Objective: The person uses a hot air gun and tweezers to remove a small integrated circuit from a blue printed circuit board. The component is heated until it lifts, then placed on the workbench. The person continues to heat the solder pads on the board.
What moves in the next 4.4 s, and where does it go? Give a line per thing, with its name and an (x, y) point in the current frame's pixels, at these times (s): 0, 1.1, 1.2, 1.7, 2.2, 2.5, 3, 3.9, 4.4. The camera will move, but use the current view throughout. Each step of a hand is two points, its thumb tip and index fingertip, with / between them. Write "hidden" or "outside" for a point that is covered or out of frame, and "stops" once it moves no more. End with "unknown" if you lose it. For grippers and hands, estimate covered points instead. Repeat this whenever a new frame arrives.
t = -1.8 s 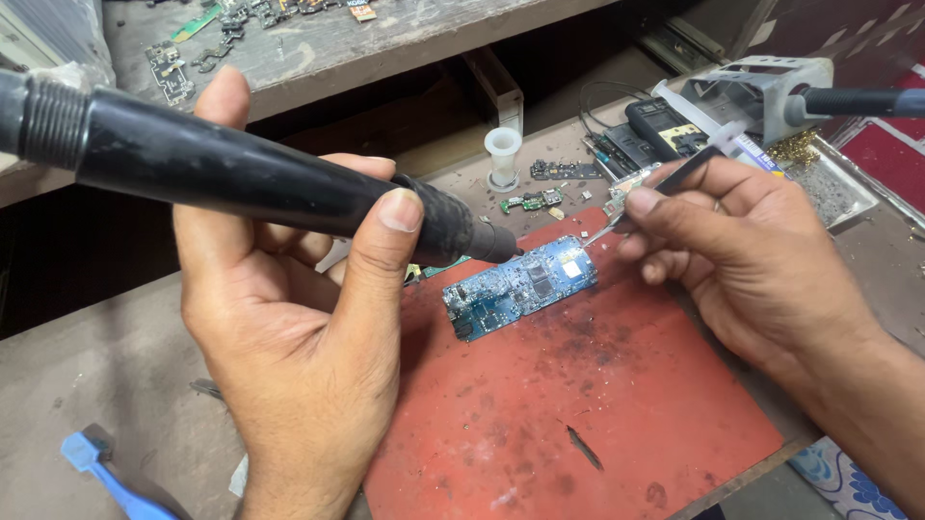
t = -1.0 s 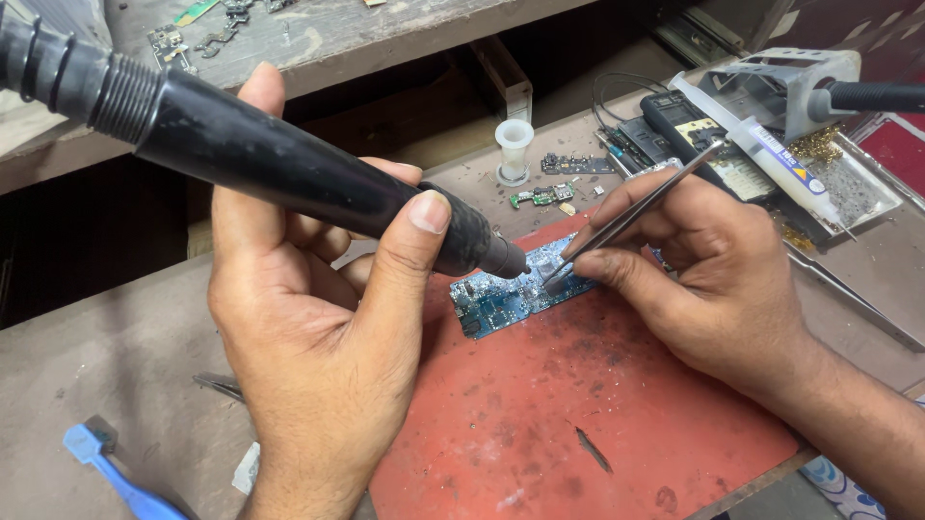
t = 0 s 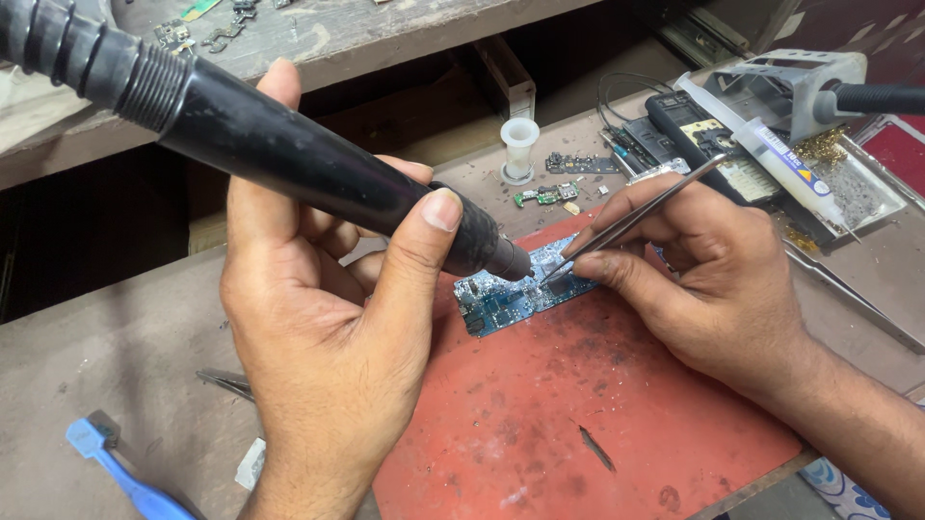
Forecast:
black hot air gun: (324, 173) (323, 174) (324, 174) (326, 176) (334, 172) (347, 174) stops
left hand: (437, 200)/(279, 74) (434, 203)/(278, 76) (434, 202)/(279, 78) (438, 205)/(279, 76) (442, 208)/(293, 79) (456, 214)/(297, 79) stops

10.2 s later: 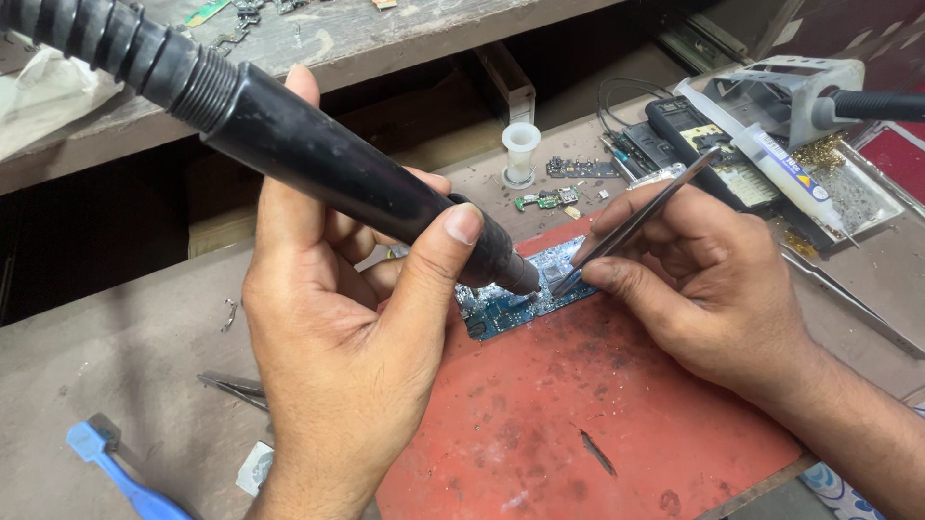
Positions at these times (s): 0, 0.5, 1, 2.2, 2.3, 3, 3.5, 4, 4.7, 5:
right hand: (600, 268)/(601, 227) (596, 272)/(600, 227) (597, 271)/(600, 228) (599, 276)/(602, 240) (599, 276)/(605, 239) (594, 279)/(604, 248) (596, 276)/(602, 245) (604, 267)/(611, 230) stops

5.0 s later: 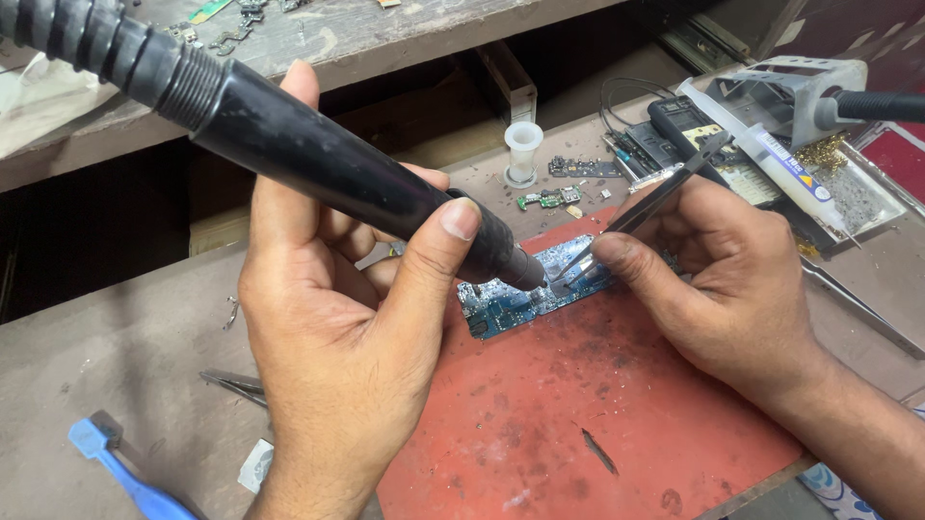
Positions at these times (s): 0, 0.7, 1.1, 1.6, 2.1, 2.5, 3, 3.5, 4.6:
black hot air gun: (345, 173) (345, 171) (367, 184) (385, 191) (344, 173) (302, 167) (310, 168) (302, 168) (314, 170)
metal tweezers: (645, 207) (656, 203) (650, 204) (648, 206) (689, 200) (681, 194) (695, 197) (696, 202) (672, 215)
left hand: (456, 208)/(300, 76) (456, 211)/(297, 78) (475, 224)/(316, 83) (480, 230)/(331, 95) (461, 207)/(305, 75) (426, 185)/(250, 70) (427, 192)/(257, 73) (425, 194)/(248, 79) (430, 196)/(260, 78)
right hand: (607, 250)/(614, 230) (617, 243)/(635, 232) (611, 247)/(630, 240) (614, 247)/(626, 238) (648, 245)/(646, 195) (652, 252)/(637, 207) (664, 235)/(657, 196) (651, 245)/(639, 225) (638, 259)/(623, 239)

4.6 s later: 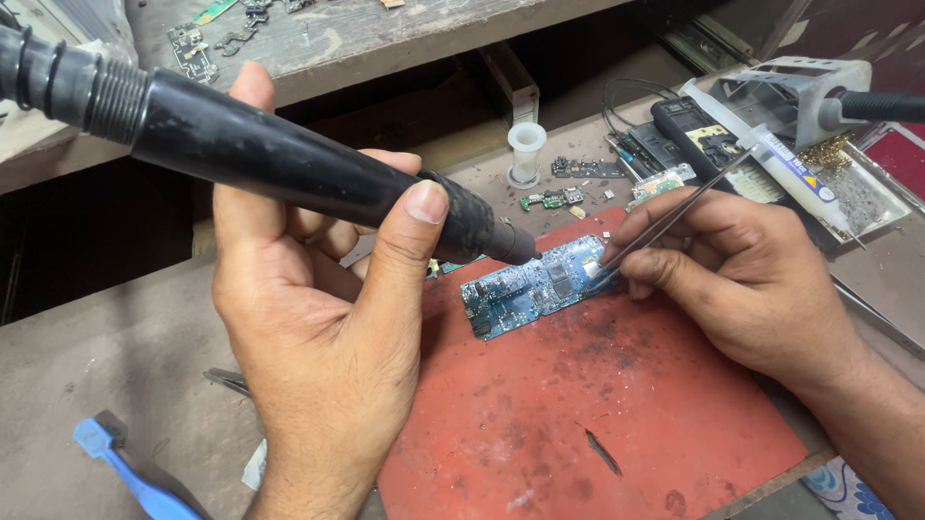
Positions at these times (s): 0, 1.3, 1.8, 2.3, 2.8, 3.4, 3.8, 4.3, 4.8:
black hot air gun: (309, 173) (327, 174) (286, 171) (333, 177) (360, 183) stops
metal tweezers: (671, 217) (646, 221) stops
left hand: (426, 199)/(256, 82) (432, 205)/(279, 82) (405, 188)/(226, 72) (440, 209)/(286, 88) (457, 227)/(310, 98) (455, 225)/(306, 95) (459, 222)/(306, 85) stops
right hand: (637, 261)/(622, 241) (600, 258)/(598, 234) stops

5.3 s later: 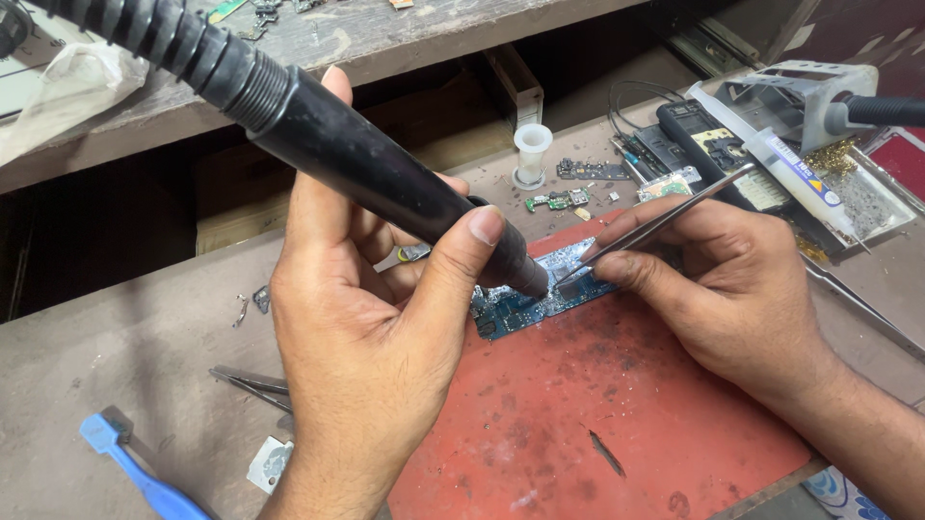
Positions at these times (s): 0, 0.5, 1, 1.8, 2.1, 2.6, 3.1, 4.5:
black hot air gun: (380, 176) (352, 170) (314, 163) (322, 161) (332, 164) (338, 165) (341, 168) (382, 167)
metal tweezers: (655, 222) (651, 227) (649, 230) (650, 231) stops
left hand: (480, 219)/(332, 81) (456, 212)/(301, 88) (437, 189)/(253, 69) (440, 192)/(269, 69) (449, 199)/(285, 77) (451, 197)/(290, 73) (449, 200)/(289, 75) (496, 222)/(328, 69)

